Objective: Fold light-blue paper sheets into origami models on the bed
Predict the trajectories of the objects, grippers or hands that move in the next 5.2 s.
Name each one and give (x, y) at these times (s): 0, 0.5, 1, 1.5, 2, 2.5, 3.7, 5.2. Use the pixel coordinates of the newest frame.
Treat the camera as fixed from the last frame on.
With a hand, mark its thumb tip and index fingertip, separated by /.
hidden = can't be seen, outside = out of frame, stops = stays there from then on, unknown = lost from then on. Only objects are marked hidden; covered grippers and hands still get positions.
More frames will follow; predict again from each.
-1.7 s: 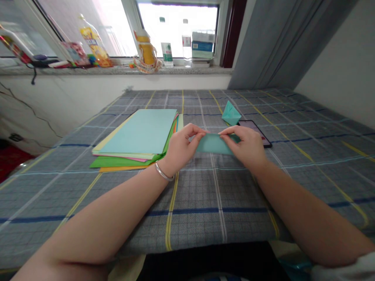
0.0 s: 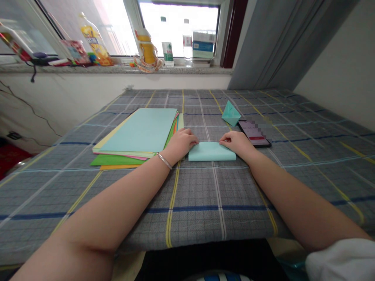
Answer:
left hand: (196, 143)/(198, 144) (203, 145)/(197, 148) (206, 148)/(206, 143) (208, 154)/(206, 142) (211, 155)/(209, 142) (212, 158)/(210, 143) (207, 167)/(211, 146) (189, 168)/(194, 143)
right hand: (222, 143)/(220, 144) (221, 142)/(220, 143) (222, 143)/(220, 144) (222, 142)/(220, 143) (214, 147)/(214, 148) (211, 164)/(217, 153) (217, 166)/(222, 154) (231, 168)/(235, 157)

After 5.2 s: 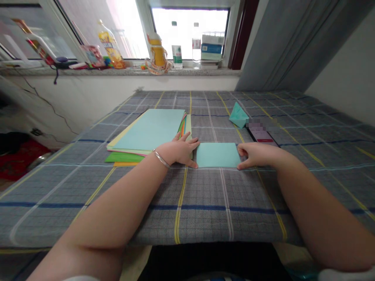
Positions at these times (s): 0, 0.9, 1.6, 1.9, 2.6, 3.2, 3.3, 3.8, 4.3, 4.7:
light-blue paper sheet: (217, 155) (220, 144) (221, 140) (221, 141) (220, 140) (219, 140) (219, 140) (219, 139) (218, 135) (223, 135)
left hand: (196, 168)/(201, 143) (219, 150)/(214, 149) (215, 142)/(210, 143) (210, 139)/(207, 141) (213, 141)/(209, 142) (218, 147)/(215, 147) (217, 146)/(214, 147) (214, 143)/(212, 145) (204, 137)/(202, 139) (197, 134)/(194, 135)
right hand: (238, 169)/(242, 158) (223, 149)/(223, 150) (230, 142)/(229, 144) (235, 140)/(235, 141) (228, 141)/(228, 140) (222, 146)/(222, 151) (222, 147)/(222, 151) (227, 143)/(229, 147) (233, 138)/(233, 141) (237, 135)/(238, 138)

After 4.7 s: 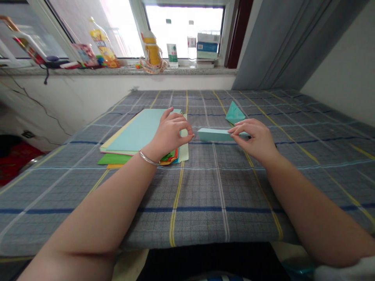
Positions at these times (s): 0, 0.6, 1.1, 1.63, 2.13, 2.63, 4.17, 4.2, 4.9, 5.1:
light-blue paper sheet: (219, 135) (215, 139) (215, 133) (213, 132) (218, 132) (224, 145) (212, 143) stops
left hand: (193, 134)/(189, 135) (201, 139)/(207, 135) (197, 136)/(202, 130) (203, 141)/(205, 132) (196, 134)/(206, 114) (210, 154)/(214, 154) (197, 139)/(185, 112) (197, 139)/(185, 111) (194, 142)/(194, 124) (193, 143)/(195, 123)
right hand: (233, 134)/(234, 138) (227, 140)/(228, 142) (234, 139)/(235, 140) (231, 139)/(230, 135) (232, 139)/(231, 134) (231, 139)/(230, 134) (224, 149)/(219, 149) (222, 151)/(218, 150) (222, 177)/(209, 161) (221, 166)/(218, 168)

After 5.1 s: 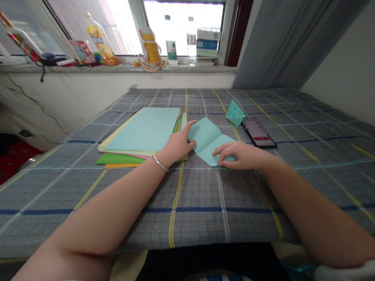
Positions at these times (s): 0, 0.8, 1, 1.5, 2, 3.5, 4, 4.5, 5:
light-blue paper sheet: (212, 144) (215, 151) (214, 151) stops
left hand: (192, 142)/(195, 122) (204, 160)/(207, 140) (205, 163)/(208, 144) (210, 167)/(214, 158) (209, 166)/(215, 166) (200, 162)/(206, 165) (201, 168)/(203, 170) (204, 172)/(202, 172) (201, 173)/(203, 174)
right hand: (221, 166)/(218, 168) (222, 156)/(233, 157) (222, 155)/(232, 157) (222, 153)/(229, 156) (224, 153)/(232, 157) (215, 170)/(213, 168) (215, 169)/(214, 168) (219, 161)/(216, 147) (218, 163)/(227, 159)

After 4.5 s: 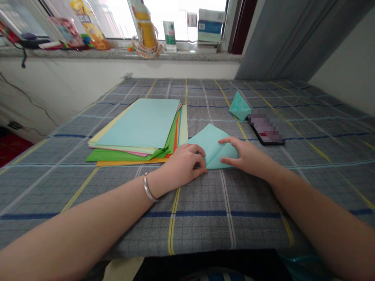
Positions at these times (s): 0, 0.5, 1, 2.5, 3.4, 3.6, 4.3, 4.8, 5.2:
left hand: (206, 170)/(203, 170) (203, 172)/(205, 173) (206, 174)/(214, 169) (207, 172)/(215, 166) (201, 174)/(218, 165) (204, 178)/(217, 166) (208, 181)/(221, 163) (198, 171)/(205, 175) (203, 169)/(210, 171)
right hand: (222, 159)/(219, 143) (221, 160)/(231, 157) (223, 155)/(232, 156) (227, 152)/(232, 151) (227, 152)/(232, 152) (227, 152)/(232, 152) (221, 157)/(225, 155) (219, 163)/(224, 154) (219, 163)/(225, 154)

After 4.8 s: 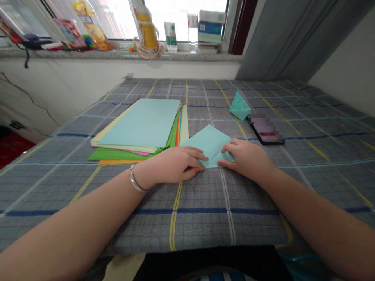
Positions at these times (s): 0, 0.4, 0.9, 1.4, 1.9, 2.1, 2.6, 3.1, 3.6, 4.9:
light-blue paper sheet: (214, 147) (214, 146) (214, 144) (215, 144) (216, 147) (217, 148) (218, 147) (218, 148) (216, 145) (217, 132)
left hand: (198, 169)/(205, 173) (204, 168)/(210, 169) (209, 181)/(215, 169) (210, 181)/(215, 171) (209, 179)/(213, 172) (207, 177)/(212, 173) (204, 171)/(208, 174) (203, 168)/(206, 173) (212, 170)/(212, 164) (211, 143)/(208, 145)
right hand: (219, 162)/(224, 153) (219, 162)/(225, 153) (220, 160)/(228, 153) (221, 163)/(229, 152) (229, 166)/(239, 156) (234, 166)/(246, 158) (248, 168)/(258, 161) (259, 166)/(261, 161) (225, 168)/(220, 161) (232, 141)/(232, 144)

